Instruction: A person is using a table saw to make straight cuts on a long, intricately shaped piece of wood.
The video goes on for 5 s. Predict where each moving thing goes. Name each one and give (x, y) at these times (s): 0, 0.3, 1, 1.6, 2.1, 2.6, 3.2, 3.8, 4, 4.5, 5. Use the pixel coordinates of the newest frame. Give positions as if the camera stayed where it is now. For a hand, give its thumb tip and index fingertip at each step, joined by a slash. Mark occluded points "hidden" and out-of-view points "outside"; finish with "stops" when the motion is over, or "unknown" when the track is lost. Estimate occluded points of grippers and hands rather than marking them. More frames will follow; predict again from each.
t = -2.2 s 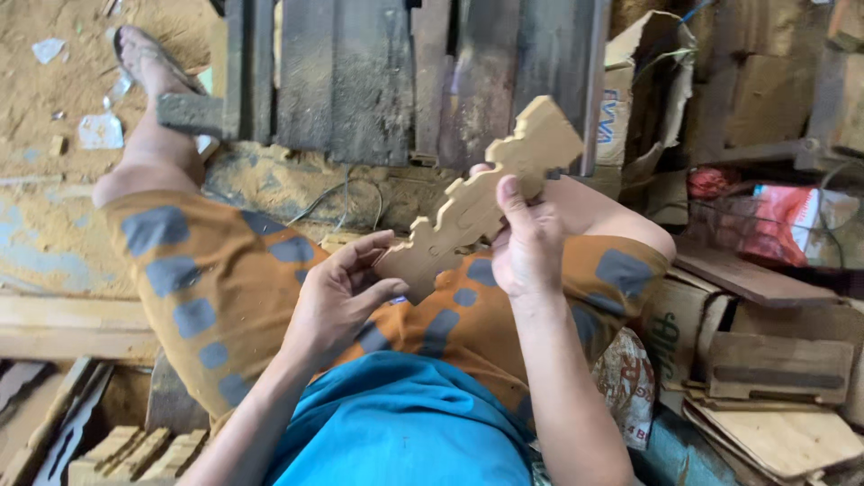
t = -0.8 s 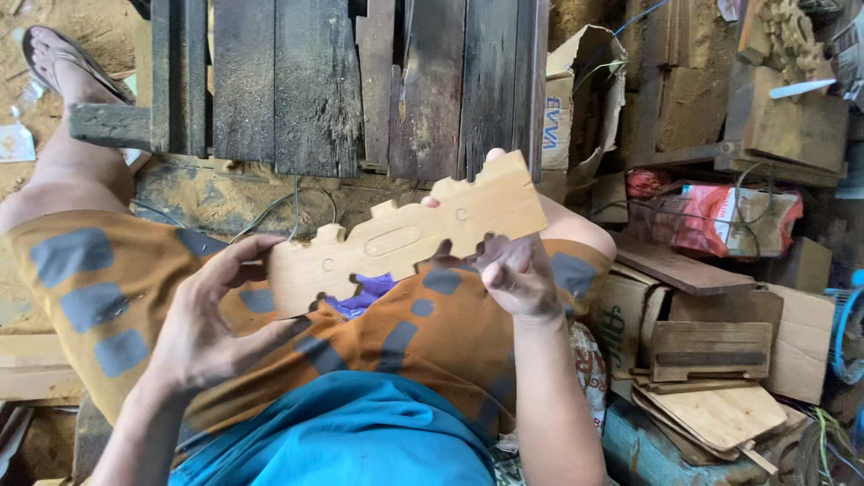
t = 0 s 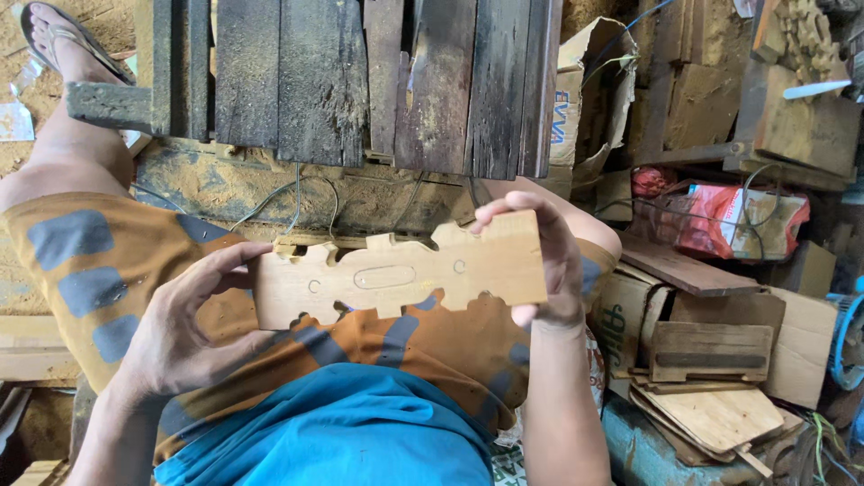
carved light wooden slat: (394, 274) (399, 288) (396, 277) (341, 308) (318, 299) (338, 250) (325, 226) (319, 218) (354, 213) (433, 202) (432, 183)
left hand: (272, 332)/(265, 249) (283, 342)/(278, 255) (274, 358)/(282, 268) (206, 366)/(216, 274) (176, 364)/(181, 252) (250, 297)/(230, 214) (309, 233)/(272, 201) (322, 227)/(285, 187) (355, 227)/(338, 182) (395, 273)/(370, 190) (373, 246)/(401, 246)
right hand: (523, 315)/(516, 201) (542, 341)/(521, 226) (538, 314)/(507, 215) (473, 345)/(452, 262) (457, 337)/(438, 261) (444, 308)/(452, 243) (398, 313)/(419, 246) (375, 320)/(411, 270) (408, 297)/(421, 223) (477, 171)/(487, 150) (465, 94)/(470, 90)

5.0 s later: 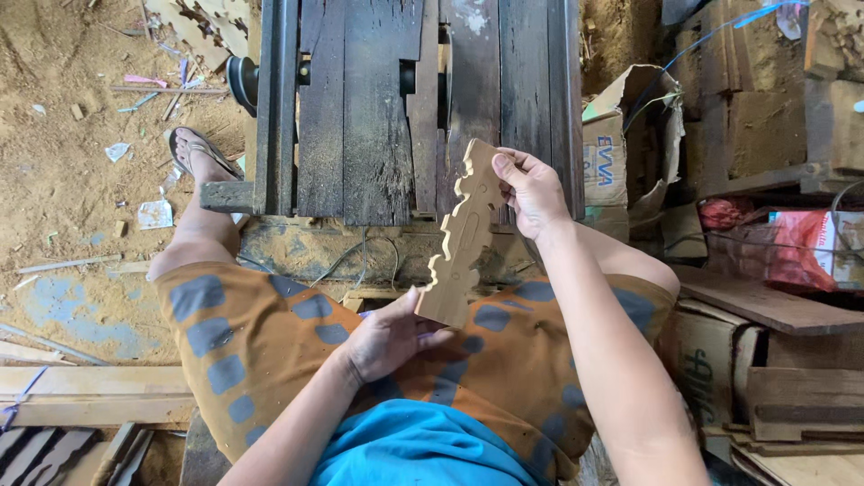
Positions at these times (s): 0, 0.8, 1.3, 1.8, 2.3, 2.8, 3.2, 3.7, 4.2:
carved light wooden slat: (467, 232) (480, 236) (468, 226) (465, 224) (469, 207) (470, 202) stops
left hand: (417, 290)/(443, 290) (433, 303)/(472, 302) (438, 290)/(456, 289) (452, 311)/(441, 276) (454, 291)/(449, 266) (456, 290)/(451, 263) (450, 290)/(451, 263) (454, 287)/(452, 261) (455, 282)/(453, 256)
right hand: (490, 155)/(496, 151) (502, 156)/(507, 153) (478, 153)/(487, 145) (468, 154)/(477, 143) (468, 134)/(476, 124) (469, 131)/(477, 119) stops

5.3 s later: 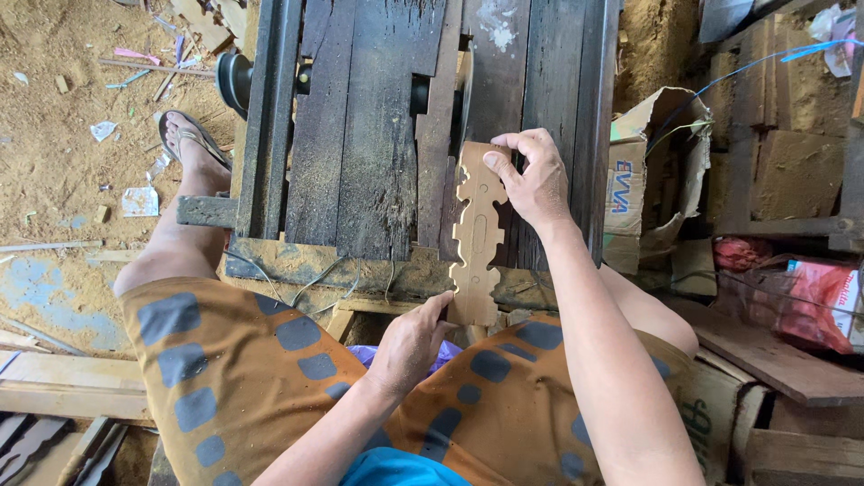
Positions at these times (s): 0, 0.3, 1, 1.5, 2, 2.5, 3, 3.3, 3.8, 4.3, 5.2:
carved light wooden slat: (479, 234) (480, 232) (481, 228) (481, 219) (480, 216) (480, 211) (481, 287) (446, 305) (432, 321) (416, 334) (395, 359)
left hand: (448, 326)/(453, 295) (444, 325)/(452, 294) (447, 320)/(452, 291) (450, 314)/(454, 285) (451, 311)/(455, 281) (455, 305)/(456, 276) (400, 356)/(410, 326) (376, 384)/(364, 338) (339, 419)/(305, 356) (333, 414)/(290, 327) (319, 413)/(313, 335)
right hand: (486, 153)/(495, 141) (486, 150)/(495, 140) (487, 144)/(497, 134) (487, 138)/(497, 129) (487, 136)/(497, 125) (488, 132)/(499, 121) (566, 217)/(569, 201) (555, 237)/(563, 220) (535, 254)/(544, 253) (530, 299)/(535, 270) (509, 341)/(523, 293)

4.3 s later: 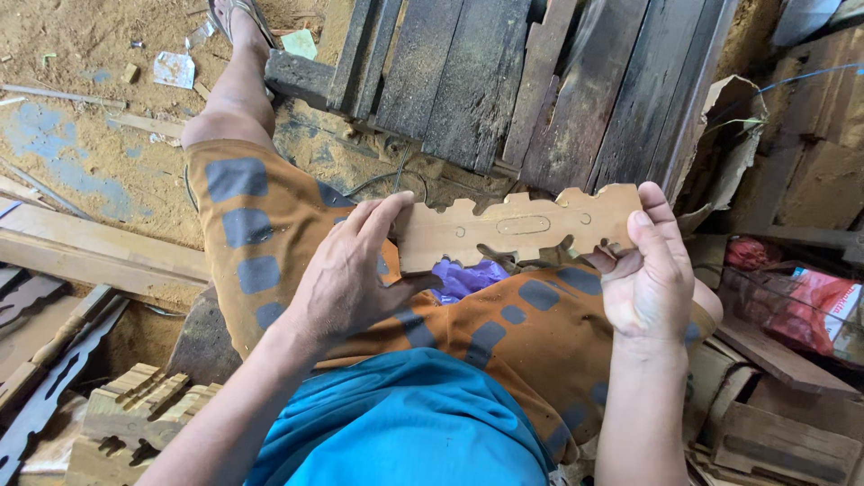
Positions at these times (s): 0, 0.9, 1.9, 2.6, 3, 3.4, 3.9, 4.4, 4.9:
carved light wooden slat: (521, 228) (506, 244) (499, 240) (489, 293) outside outside outside stops
left hand: (427, 288)/(409, 192) (393, 294)/(405, 216) (374, 264)/(383, 219) (356, 352)/(380, 326) (190, 17)/(199, 42) (273, 38)/(275, 45) (77, 151)/(72, 158) outside (111, 480)/outside
right hand: (638, 216)/(645, 192) (620, 247)/(636, 208) (549, 289)/(601, 194) (617, 315)/(604, 127) (464, 248)/(461, 213) unknown

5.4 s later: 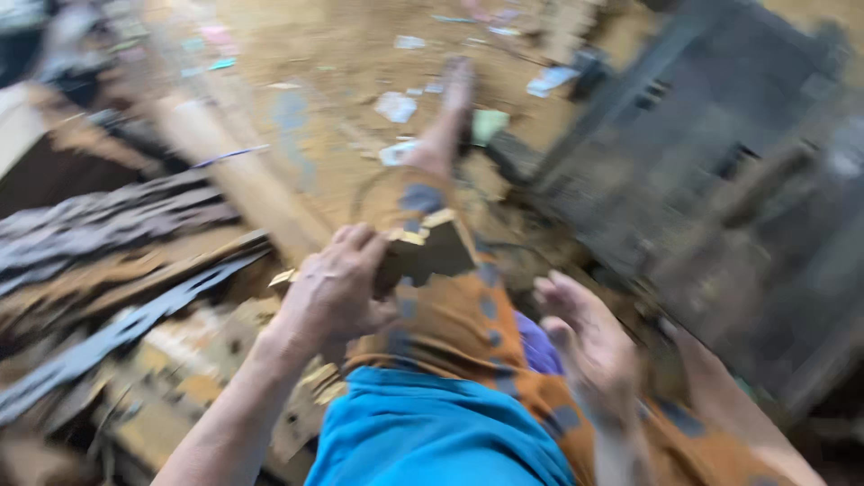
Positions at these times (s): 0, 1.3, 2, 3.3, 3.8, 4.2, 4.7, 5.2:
carved light wooden slat: (398, 257) (689, 358) (665, 372) (665, 332) (673, 328) (689, 318) (697, 312) (701, 310)
left hand: (392, 300)/(396, 242) (572, 334)/(605, 277) (543, 332)/(592, 283) (593, 386)/(600, 353) (587, 377)/(601, 355) (600, 366)/(615, 344) (617, 365)/(632, 343) (614, 363)/(633, 340)
right hand: (552, 321)/(556, 277) (818, 421)/(832, 384) outside/(783, 416) (746, 305)/(759, 294) (743, 293)/(747, 285) (752, 272)/(765, 272) (756, 262)/(764, 257) (760, 260)/(766, 254)

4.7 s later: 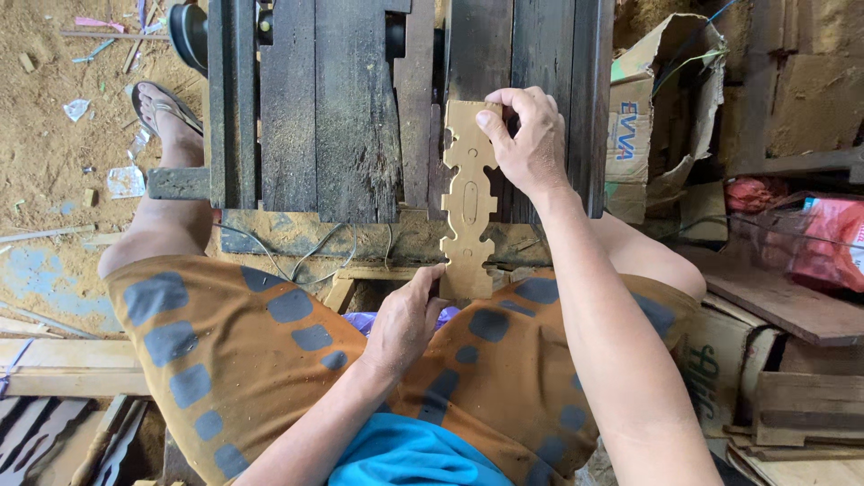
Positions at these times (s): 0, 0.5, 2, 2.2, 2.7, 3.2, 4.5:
carved light wooden slat: (470, 201) (471, 197) (473, 192) (472, 191) (473, 191) (474, 190) (474, 183)
left hand: (446, 300)/(445, 270) (444, 300)/(445, 266) (447, 291)/(447, 263) (447, 291)/(448, 264) (447, 291)/(449, 262) (446, 289)/(450, 261) (446, 282)/(452, 254)
right hand: (483, 115)/(490, 102) (483, 110)/(488, 98) (480, 101)/(491, 90) (480, 100)/(490, 90) (480, 99)/(490, 88) (481, 98)/(491, 87) (481, 89)/(492, 78)

